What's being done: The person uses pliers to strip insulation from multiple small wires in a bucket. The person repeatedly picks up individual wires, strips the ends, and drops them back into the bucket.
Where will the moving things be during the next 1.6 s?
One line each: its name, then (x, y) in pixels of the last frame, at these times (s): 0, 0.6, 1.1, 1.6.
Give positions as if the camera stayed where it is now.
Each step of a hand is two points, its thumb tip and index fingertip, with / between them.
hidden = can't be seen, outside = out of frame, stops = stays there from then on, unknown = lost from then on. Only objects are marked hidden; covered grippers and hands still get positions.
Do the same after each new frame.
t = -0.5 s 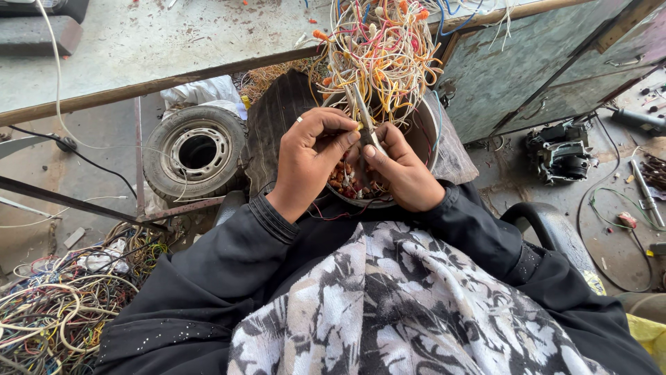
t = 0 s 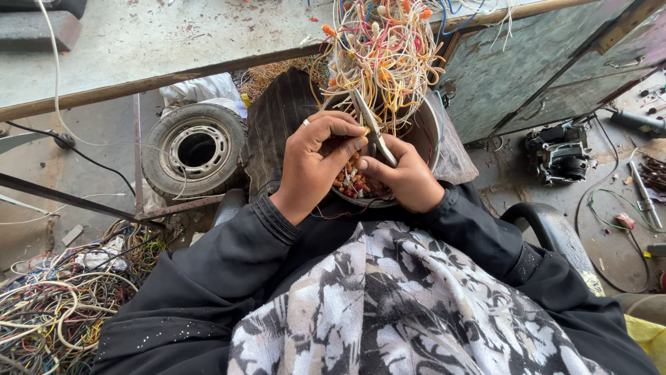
left hand: (361, 141)/(359, 132) (352, 133)/(349, 126) (365, 142)/(362, 134) (353, 131)/(347, 122)
right hand: (361, 162)/(361, 156) (364, 154)/(362, 140) (365, 160)/(365, 165) (365, 150)/(358, 140)

